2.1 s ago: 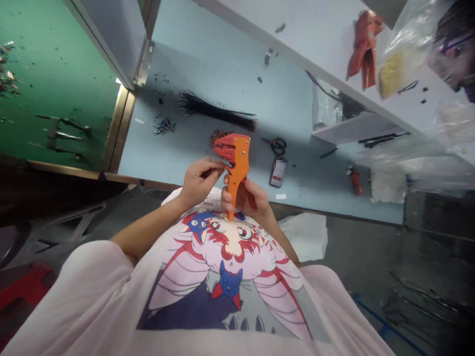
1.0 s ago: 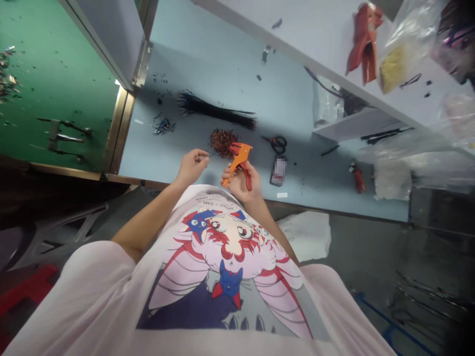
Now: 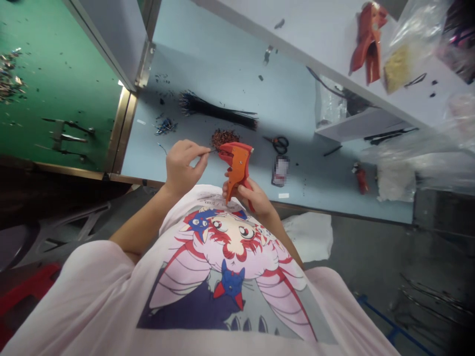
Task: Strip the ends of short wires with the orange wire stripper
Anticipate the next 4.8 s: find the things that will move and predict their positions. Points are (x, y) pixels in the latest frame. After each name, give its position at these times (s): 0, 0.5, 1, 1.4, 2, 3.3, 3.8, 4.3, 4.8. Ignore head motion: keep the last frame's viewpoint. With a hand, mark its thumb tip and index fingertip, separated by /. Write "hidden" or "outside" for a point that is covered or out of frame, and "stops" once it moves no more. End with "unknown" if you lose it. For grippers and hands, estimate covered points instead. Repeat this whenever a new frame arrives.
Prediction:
short black wire: (197, 155) (201, 159) (201, 159) (201, 160) (204, 165) (202, 158) stops
left hand: (207, 155)/(210, 154) (209, 158)/(213, 157) (209, 159)/(212, 158) (208, 159)/(210, 160) (213, 164)/(215, 164) (210, 159)/(213, 158) stops
right hand: (238, 186)/(228, 176) (233, 193)/(225, 181) (232, 192)/(229, 187) (234, 188)/(231, 186) (237, 178)/(232, 170) (236, 188)/(228, 185) stops

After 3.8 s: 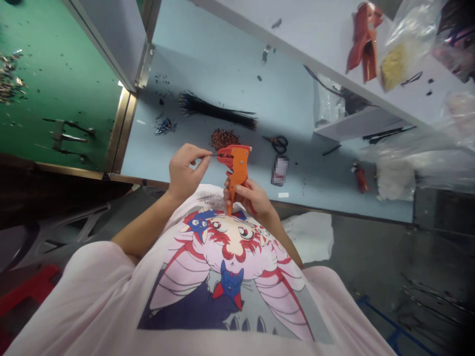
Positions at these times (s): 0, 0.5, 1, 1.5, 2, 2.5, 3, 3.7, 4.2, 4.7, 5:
orange wire stripper: (238, 170) (238, 169) (238, 169) (237, 171) (237, 172) (237, 171) (238, 171) (220, 177) stops
short black wire: (200, 157) (201, 158) (201, 156) (203, 157) (204, 159) (203, 161) (202, 159) (201, 162) (209, 166) (174, 145) (189, 153)
left hand: (208, 157)/(212, 156) (209, 156)/(212, 156) (208, 155)/(212, 154) (210, 156)/(213, 156) (211, 159)/(213, 159) (210, 160)/(213, 159) (209, 158)/(210, 159) (208, 159)/(210, 160) (213, 164)/(216, 163) (180, 148)/(183, 150) (195, 152)/(196, 152)
right hand: (235, 188)/(228, 186) (234, 190)/(228, 185) (236, 189)/(227, 184) (234, 186)/(227, 185) (234, 186)/(228, 187) (230, 186)/(235, 192) (238, 196)/(229, 186) (224, 183)/(227, 175) (235, 167)/(234, 161) (274, 156)/(270, 154) (244, 146)/(245, 148)

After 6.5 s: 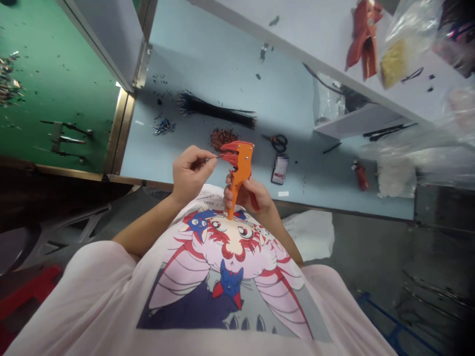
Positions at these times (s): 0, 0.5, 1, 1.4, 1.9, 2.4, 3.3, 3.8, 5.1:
orange wire stripper: (241, 169) (240, 171) (240, 173) (241, 170) (241, 172) (239, 169) (248, 164) (252, 172) (244, 177)
short black wire: (208, 160) (207, 156) (206, 159) (200, 165) (218, 173) (216, 170) (193, 151) (202, 160) (205, 164)
left hand: (216, 159)/(215, 160) (215, 157)/(213, 157) (214, 160)/(214, 161) (208, 155)/(204, 158) (233, 175)/(229, 173) (232, 172)/(228, 171) (199, 148)/(199, 148) (212, 155)/(211, 155) (213, 165)/(215, 165)
right hand: (244, 180)/(232, 182) (244, 184)/(232, 186) (244, 186)/(230, 188) (244, 183)/(231, 183) (244, 190)/(231, 189) (240, 182)/(232, 186) (243, 171)/(241, 171) (251, 186)/(236, 183) (235, 195)/(238, 201)

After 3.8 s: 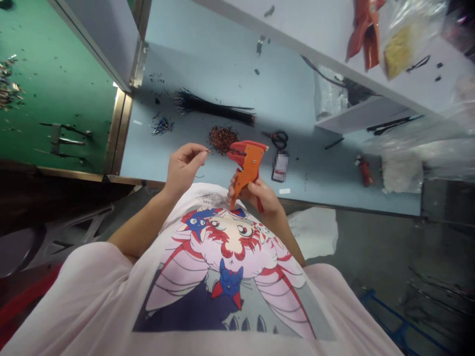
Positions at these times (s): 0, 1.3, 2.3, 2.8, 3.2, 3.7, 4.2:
orange wire stripper: (248, 169) (241, 175) (239, 175) (239, 175) (239, 175) (243, 171) (265, 148)
short black wire: (198, 158) (201, 163) (201, 163) (202, 163) (202, 162) (196, 161) (211, 179)
left hand: (208, 153)/(207, 153) (209, 163)/(211, 163) (208, 164)/(209, 163) (209, 164)/(210, 163) (209, 163)/(211, 163) (202, 162)/(205, 160) (218, 176)/(221, 176)
right hand: (248, 184)/(234, 181) (232, 193)/(235, 199) (233, 205)/(227, 195) (230, 201)/(227, 194) (229, 198)/(231, 200) (245, 201)/(230, 186) (231, 175)/(235, 164)

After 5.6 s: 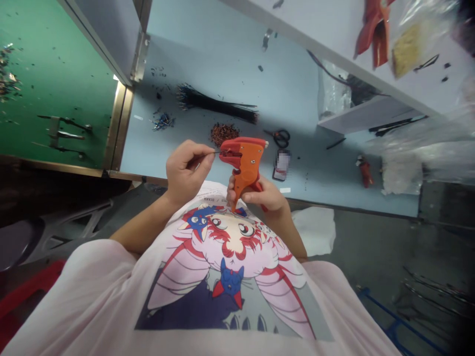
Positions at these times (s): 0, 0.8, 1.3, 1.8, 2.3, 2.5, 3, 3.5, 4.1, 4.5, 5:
orange wire stripper: (247, 167) (244, 166) (269, 144) (302, 129) (242, 150) (245, 158) (241, 164) (242, 166) (241, 164) (240, 162) (240, 160)
short black wire: (206, 155) (202, 156) (210, 165) (190, 149) (203, 150) (219, 160) (219, 166) (218, 167) (217, 165) stops
left hand: (213, 156)/(213, 155) (211, 156)/(212, 155) (217, 165)/(217, 164) (197, 150)/(197, 151) (210, 150)/(208, 151) (227, 159)/(222, 160) (230, 166)/(226, 166) (233, 168)/(232, 168) (232, 167)/(231, 165) (230, 164)/(230, 165) (230, 162)/(229, 163)
right hand: (243, 199)/(232, 185) (237, 185)/(239, 191) (239, 173)/(242, 159) (260, 146)/(265, 140) (239, 165)/(232, 161) (246, 177)/(236, 171) (247, 185)/(236, 181) (245, 185)/(236, 186) (242, 176)/(236, 185) (241, 174)/(237, 182) (239, 170)/(239, 183)

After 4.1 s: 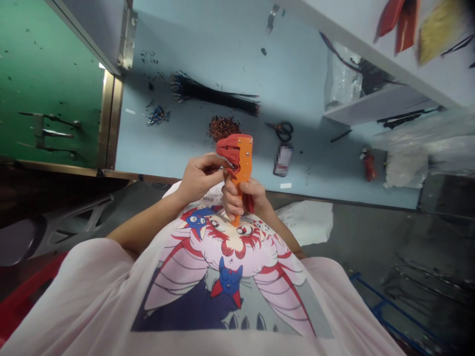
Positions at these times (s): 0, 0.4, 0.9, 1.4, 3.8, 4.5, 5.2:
orange wire stripper: (240, 169) (239, 167) (240, 164) (247, 148) (252, 145) (246, 153) (253, 159)
short black wire: (215, 169) (214, 168) (214, 165) (199, 143) hidden (220, 170) (230, 182)
left hand: (231, 171)/(229, 169) (229, 168)/(229, 169) (229, 166)/(228, 166) (203, 145)/(206, 144) unknown
right hand: (241, 183)/(235, 190) (241, 180)/(236, 187) (238, 175)/(239, 187) (246, 149)/(240, 152) (243, 150)/(244, 150) (231, 168)/(234, 160) (238, 174)/(240, 170)

